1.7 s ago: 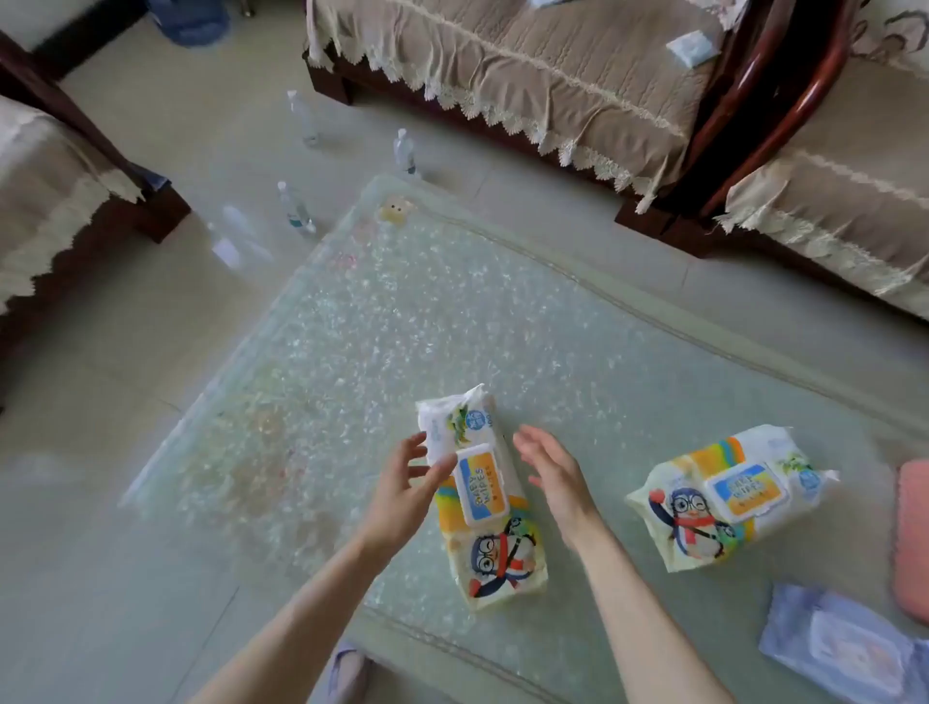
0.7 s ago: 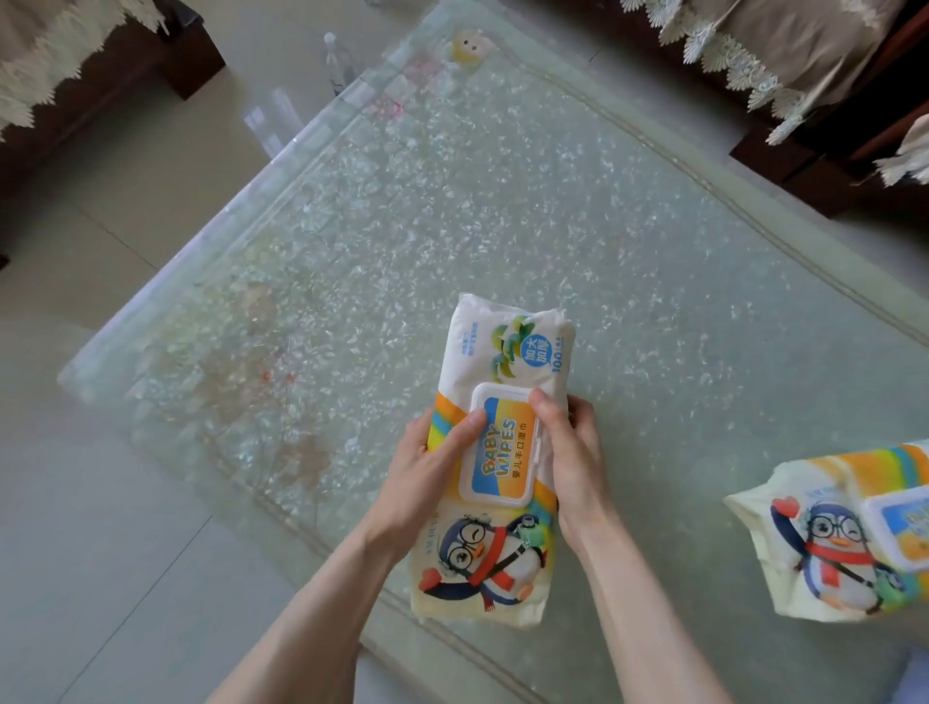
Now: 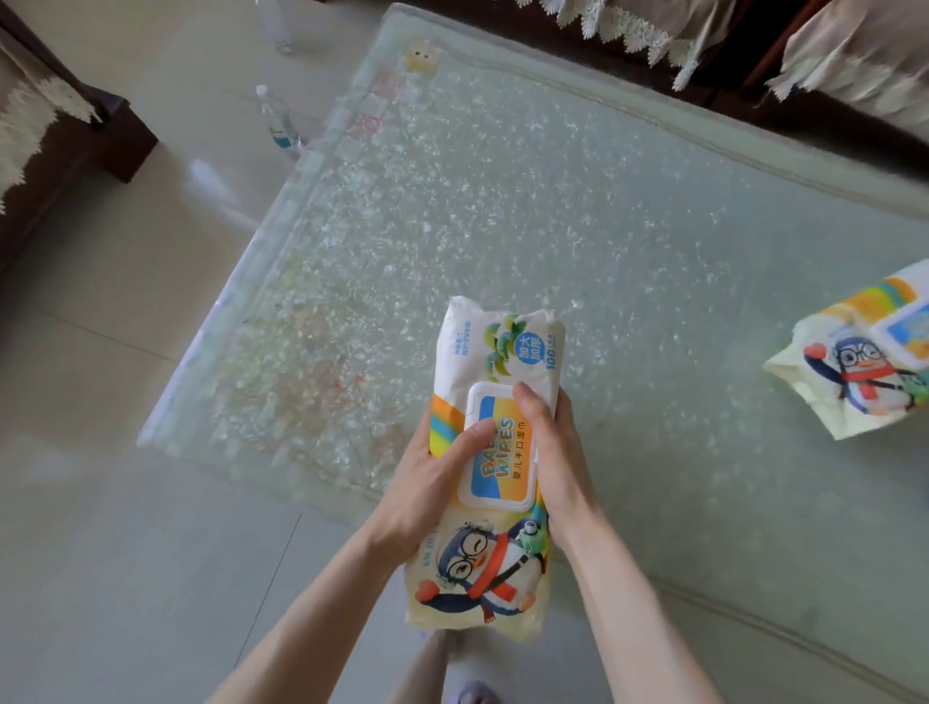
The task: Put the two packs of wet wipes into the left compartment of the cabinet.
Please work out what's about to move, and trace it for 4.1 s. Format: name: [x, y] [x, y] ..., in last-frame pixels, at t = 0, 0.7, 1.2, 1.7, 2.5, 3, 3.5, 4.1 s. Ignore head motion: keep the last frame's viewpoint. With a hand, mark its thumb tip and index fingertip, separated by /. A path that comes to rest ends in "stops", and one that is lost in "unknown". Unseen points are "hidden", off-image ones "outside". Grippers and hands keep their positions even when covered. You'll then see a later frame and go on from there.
white and yellow penguin baby wipes pack: [491, 464] outside [344, 692] [385, 596] [425, 556] [391, 579] [329, 586] [289, 570]
white cabinet door with metal knob: hidden [311, 473] [311, 473] [311, 473] [318, 443] [302, 455] [253, 447] [236, 413]
left hand: [493, 425]/[493, 407] outside/[382, 671] [340, 683]/[356, 644] [384, 589]/[393, 560] [376, 482]/[366, 488] [339, 544]/[315, 542] [248, 572]/[236, 554] [188, 567]/[172, 552]
right hand: [511, 386]/[512, 371] [399, 661]/[418, 617] [375, 636]/[387, 605] [406, 556]/[416, 533] [440, 530]/[454, 505] [403, 546]/[415, 522] [333, 546]/[347, 517] [290, 532]/[303, 502]

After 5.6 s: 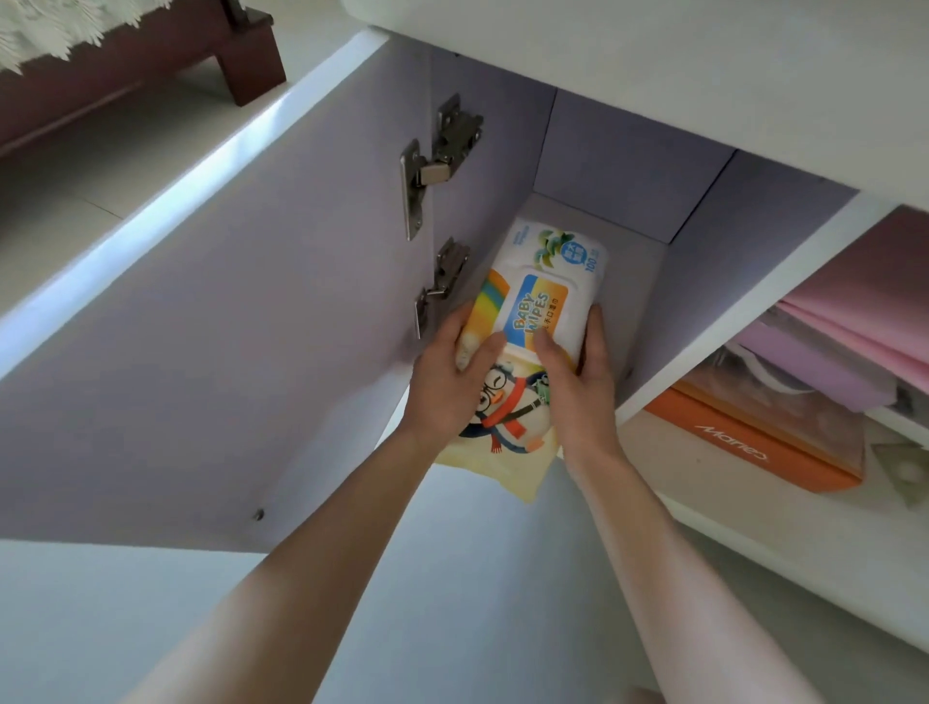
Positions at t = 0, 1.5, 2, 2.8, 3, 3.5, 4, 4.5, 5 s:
white and yellow penguin baby wipes pack: [528, 341] [544, 239] [545, 239] [629, 210] stops
left hand: [501, 329]/[490, 302] [515, 281]/[500, 249] [513, 307]/[495, 263] unknown
right hand: [536, 327]/[578, 292] [542, 269]/[560, 234] [538, 283]/[563, 250] outside unknown

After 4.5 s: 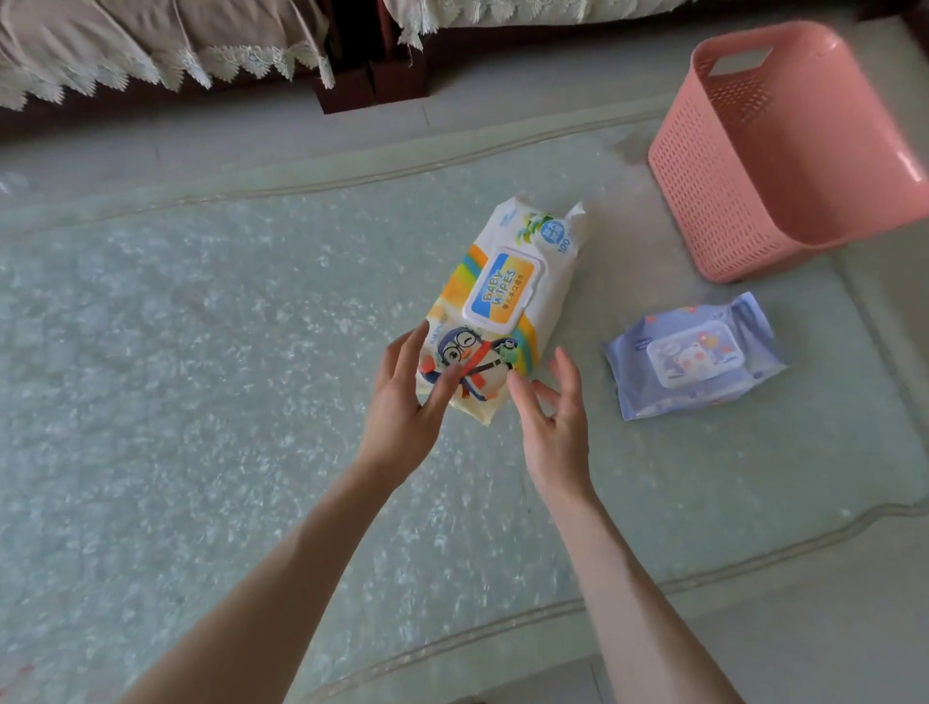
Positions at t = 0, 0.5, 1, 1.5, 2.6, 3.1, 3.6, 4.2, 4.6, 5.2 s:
white and yellow penguin baby wipes pack: [498, 305] [501, 316] [502, 322] [430, 391] outside outside outside [188, 697] [176, 675] [162, 620]
left hand: [453, 364]/[428, 318] [494, 294]/[456, 258] [502, 288]/[472, 280] [405, 381]/[387, 336] outside outside outside outside outside outside/[84, 693]
right hand: [511, 371]/[553, 342] [517, 277]/[560, 261] [513, 261]/[553, 246] [422, 336]/[434, 299] outside outside outside outside/[150, 690] outside/[134, 680] [123, 656]/[142, 606]

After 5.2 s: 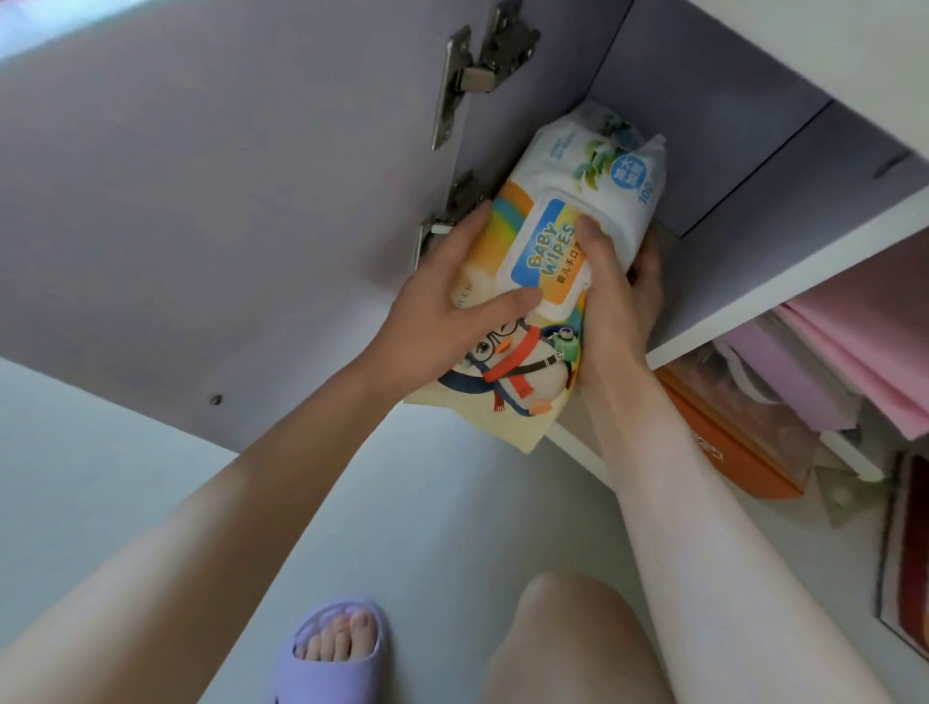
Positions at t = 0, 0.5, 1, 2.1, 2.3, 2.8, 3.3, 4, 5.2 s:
white and yellow penguin baby wipes pack: [544, 273] [547, 241] [562, 233] [582, 186] [591, 168] [592, 146] [595, 146] [589, 161] hidden
left hand: [535, 286]/[500, 199] [520, 334]/[479, 246] [520, 306]/[490, 225] [551, 276]/[515, 188] [558, 252]/[523, 167] [560, 215]/[535, 124] [558, 219]/[533, 130] [559, 369]/[506, 254] unknown
right hand: [572, 223]/[615, 213] [576, 191]/[624, 181] [539, 262]/[611, 211] [567, 232]/[623, 179] [574, 205]/[630, 161] [579, 156]/[634, 128] [585, 169]/[634, 142] [580, 286]/[589, 255] unknown

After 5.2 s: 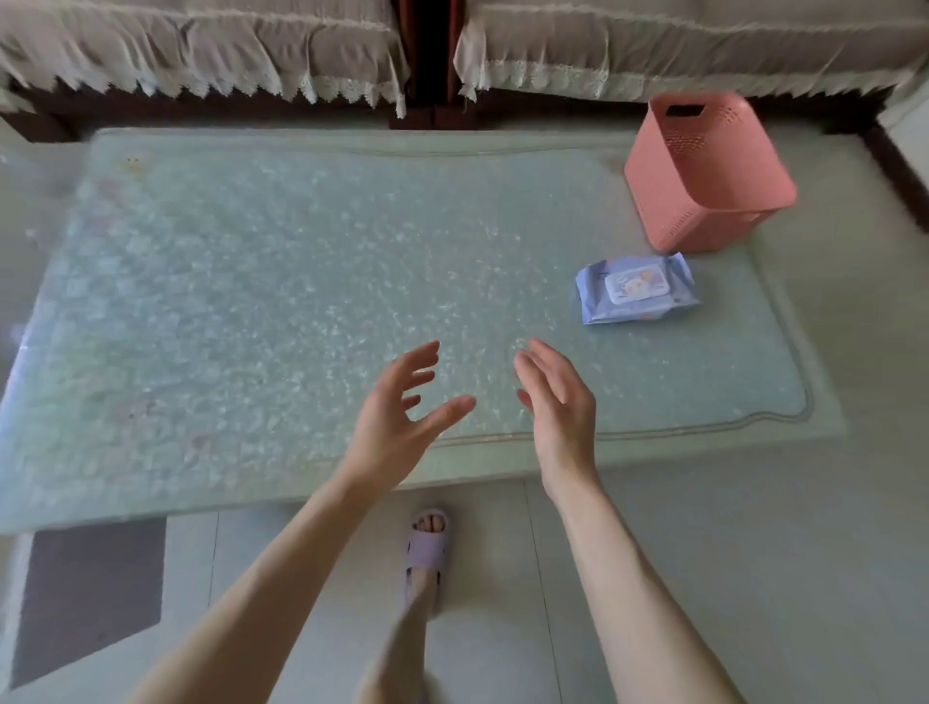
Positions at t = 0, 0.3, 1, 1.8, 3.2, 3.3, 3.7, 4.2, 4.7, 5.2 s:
purple wet wipes pack: [636, 287] [636, 287] [636, 287] [633, 295] [402, 400] [349, 433] [158, 581] [131, 655] [182, 596] [200, 529]
left hand: [472, 401]/[445, 339] [567, 299]/[545, 260] [640, 275]/[628, 244] [636, 282]/[621, 272] [390, 405]/[350, 364] [333, 440]/[291, 397] [116, 608]/[69, 557] [91, 687]/[41, 653] [161, 617]/[118, 597] [187, 544]/[154, 531]
right hand: [516, 357]/[521, 338] [606, 285]/[612, 277] [675, 277]/[681, 283] [658, 271]/[672, 264] [398, 371]/[427, 337] [344, 405]/[379, 364] [137, 557]/[191, 496] [105, 642]/[151, 574] [153, 592]/[189, 539] [189, 524]/[199, 492]

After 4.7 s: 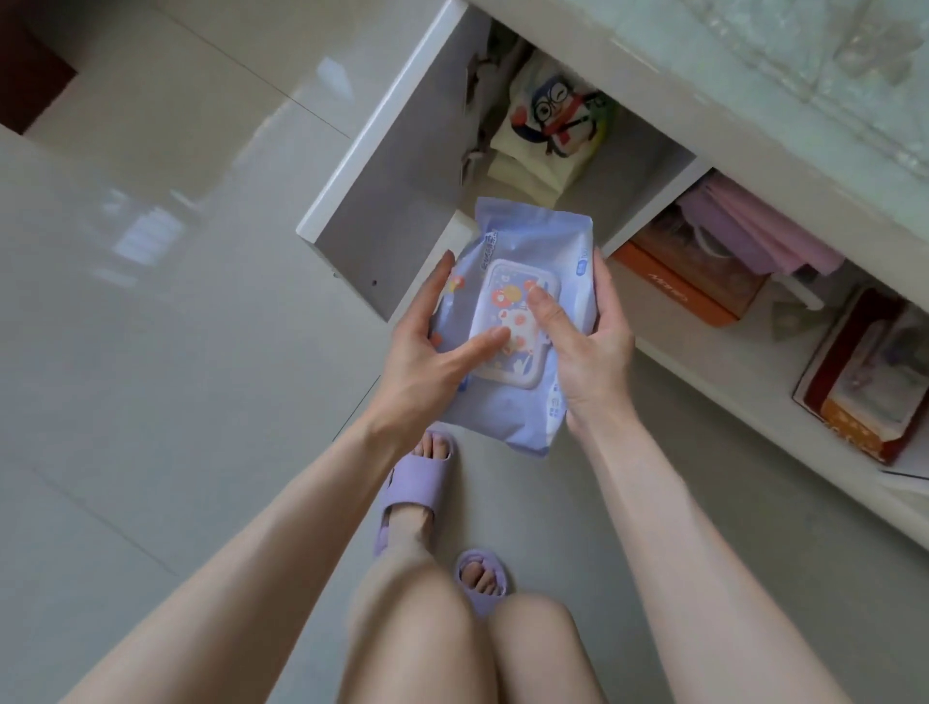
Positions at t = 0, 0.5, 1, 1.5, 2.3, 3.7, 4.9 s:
purple wet wipes pack: [512, 322] [520, 260] [536, 194] [553, 140] [576, 72] [591, 29] [544, 167]
left hand: [506, 329]/[454, 251] [513, 260]/[486, 208] [523, 264]/[487, 189] [538, 219]/[498, 141] [570, 134]/[514, 65] [563, 82]/[522, 27] [452, 310]/[442, 275]
right hand: [525, 281]/[573, 250] [534, 234]/[564, 202] [554, 160]/[586, 136] [556, 140]/[606, 99] [577, 134]/[624, 87] [598, 88]/[641, 43] [482, 271]/[501, 232]

